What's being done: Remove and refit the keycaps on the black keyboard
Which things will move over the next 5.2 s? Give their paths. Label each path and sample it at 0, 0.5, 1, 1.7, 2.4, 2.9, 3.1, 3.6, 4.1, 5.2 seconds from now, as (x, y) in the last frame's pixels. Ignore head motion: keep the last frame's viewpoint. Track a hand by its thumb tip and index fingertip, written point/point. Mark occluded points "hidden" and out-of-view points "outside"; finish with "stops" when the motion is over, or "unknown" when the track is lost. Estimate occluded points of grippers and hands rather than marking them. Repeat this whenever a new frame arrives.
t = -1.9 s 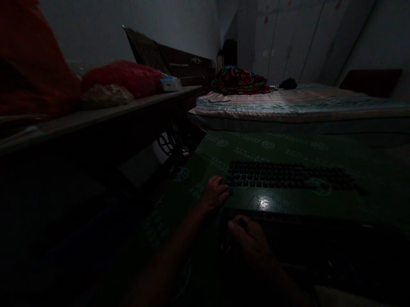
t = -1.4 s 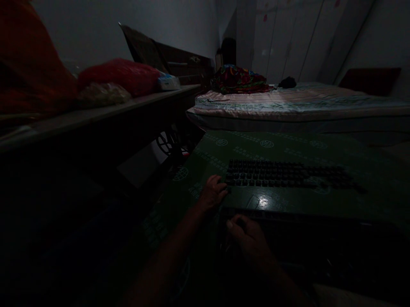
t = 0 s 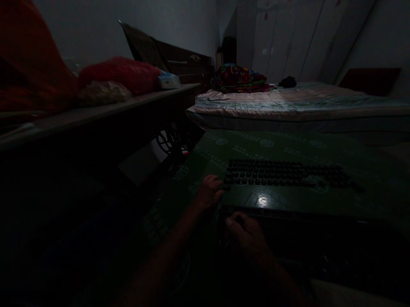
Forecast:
wire keycap puller: (240, 221) (255, 214) (254, 222) (255, 232) (255, 233) (255, 227) (253, 225) (252, 233) (247, 236) (247, 239)
left hand: (222, 192)/(224, 185) (221, 232)/(223, 227) (235, 263)/(237, 247) (237, 263)/(239, 251) (238, 265)/(241, 251) (239, 267)/(241, 252) (241, 269)/(241, 250) (241, 268)/(240, 252) (243, 268)/(241, 249) (243, 267)/(239, 254)
right hand: (226, 219)/(228, 230) (239, 211)/(240, 220) (237, 231)/(240, 231) (240, 248)/(243, 243) (242, 252)/(241, 245) (245, 246)/(240, 243) (240, 251)/(240, 244) (240, 255)/(240, 251) (238, 254)/(236, 255) (237, 259)/(241, 251)

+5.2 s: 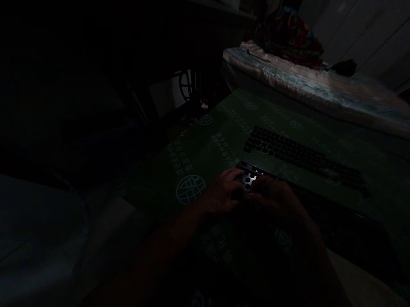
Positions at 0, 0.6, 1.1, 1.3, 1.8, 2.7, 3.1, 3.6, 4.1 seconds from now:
wire keycap puller: (259, 187) (256, 183) (254, 181) (256, 179) (261, 180) (268, 178) (282, 179) hidden hidden
black keycap: hidden hidden hidden hidden hidden (248, 191) (244, 185) stops
left hand: (246, 205)/(244, 196) (243, 204)/(247, 193) (247, 203)/(251, 190) (246, 203)/(251, 191) (247, 205)/(247, 195) (245, 201)/(245, 200) (241, 189)/(241, 195) (239, 186)/(241, 192) (239, 185)/(240, 191)
right hand: (246, 197)/(249, 194) (244, 188)/(247, 193) (243, 185)/(243, 189) (245, 184)/(245, 189) (248, 182)/(250, 190) (255, 175)/(257, 185) (268, 171)/(264, 181) (247, 191)/(241, 183) (244, 192)/(240, 186)

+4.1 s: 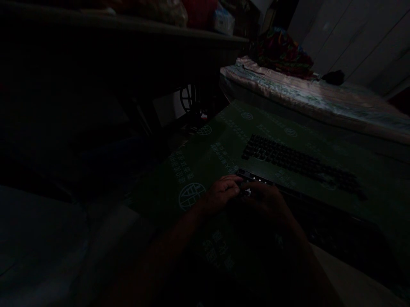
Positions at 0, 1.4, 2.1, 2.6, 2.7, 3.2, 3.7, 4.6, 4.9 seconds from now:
wire keycap puller: hidden hidden hidden hidden hidden hidden hidden (273, 151) (297, 169)
black keycap: (241, 191) (239, 190) (252, 169) (251, 161) (251, 161) stops
right hand: (244, 198)/(240, 192) (242, 197)/(238, 190) (252, 170)/(252, 166) (252, 163)/(252, 160) (252, 163)/(252, 160) (250, 162)/(252, 160) (250, 161)/(251, 159) (266, 145)/(261, 153) (300, 158)/(282, 170)

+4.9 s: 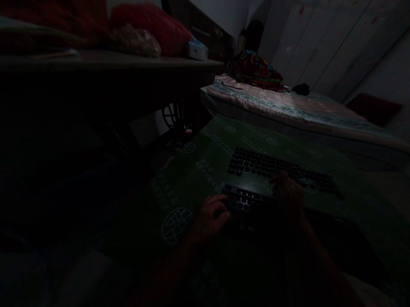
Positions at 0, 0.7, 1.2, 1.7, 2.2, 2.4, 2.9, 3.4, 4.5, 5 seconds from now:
wire keycap puller: (281, 182) (270, 211) (266, 205) (257, 202) (252, 204) (257, 202) (261, 200) (263, 200) hidden hidden
black keycap: hidden hidden hidden hidden hidden hidden (246, 214) (247, 216) (238, 214) (250, 185)
left hand: (227, 214)/(227, 216) (236, 232)/(239, 222) (238, 231)/(241, 225) (239, 230)/(242, 226) (238, 231)/(244, 226) (239, 230)/(244, 225) (239, 230)/(242, 227) (241, 231)/(242, 226) (237, 216)/(238, 224) (237, 216)/(240, 214)
right hand: (281, 172)/(268, 184) (257, 209)/(256, 213) (252, 208)/(251, 214) (248, 204)/(248, 209) (243, 199)/(239, 210) (246, 198)/(242, 211) (252, 193)/(247, 213) (253, 191)/(249, 214) (243, 223)/(236, 218) (253, 188)/(249, 185)

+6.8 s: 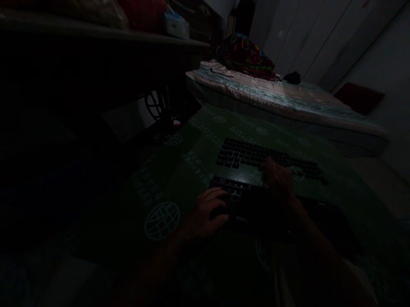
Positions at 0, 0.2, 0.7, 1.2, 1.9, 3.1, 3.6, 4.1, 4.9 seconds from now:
wire keycap puller: (270, 171) (278, 188) (282, 197) (284, 200) (280, 212) (272, 207) (276, 206) (280, 204) (279, 201)
left hand: (226, 217)/(227, 212) (227, 217)/(228, 212) (237, 222)/(239, 216) (239, 221)/(239, 217) (241, 221)/(240, 218) (242, 223)/(241, 217) (244, 225)/(242, 217) stops
right hand: (267, 159)/(258, 173) (281, 176)/(268, 193) (270, 191)/(266, 206) (273, 197)/(270, 208) (269, 222)/(272, 219) (252, 214)/(260, 218) (263, 202)/(266, 213) (265, 201)/(269, 213) (268, 198)/(270, 213)

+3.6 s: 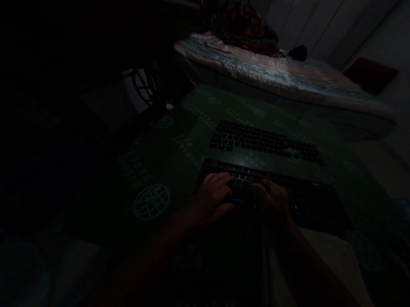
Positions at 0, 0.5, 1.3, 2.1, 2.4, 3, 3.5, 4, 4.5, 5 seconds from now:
wire keycap puller: (265, 188) (269, 185) (269, 183) (260, 181) (260, 180) (259, 180) (258, 180) (257, 179) (261, 183) (265, 180)
right hand: (252, 184)/(255, 194) (255, 183)/(258, 195) (257, 180)/(259, 194) (246, 179)/(250, 193) (247, 176)/(250, 192) (245, 175)/(249, 193) (245, 174)/(247, 194) (245, 174)/(247, 194) (248, 181)/(253, 195) (257, 170)/(257, 194)

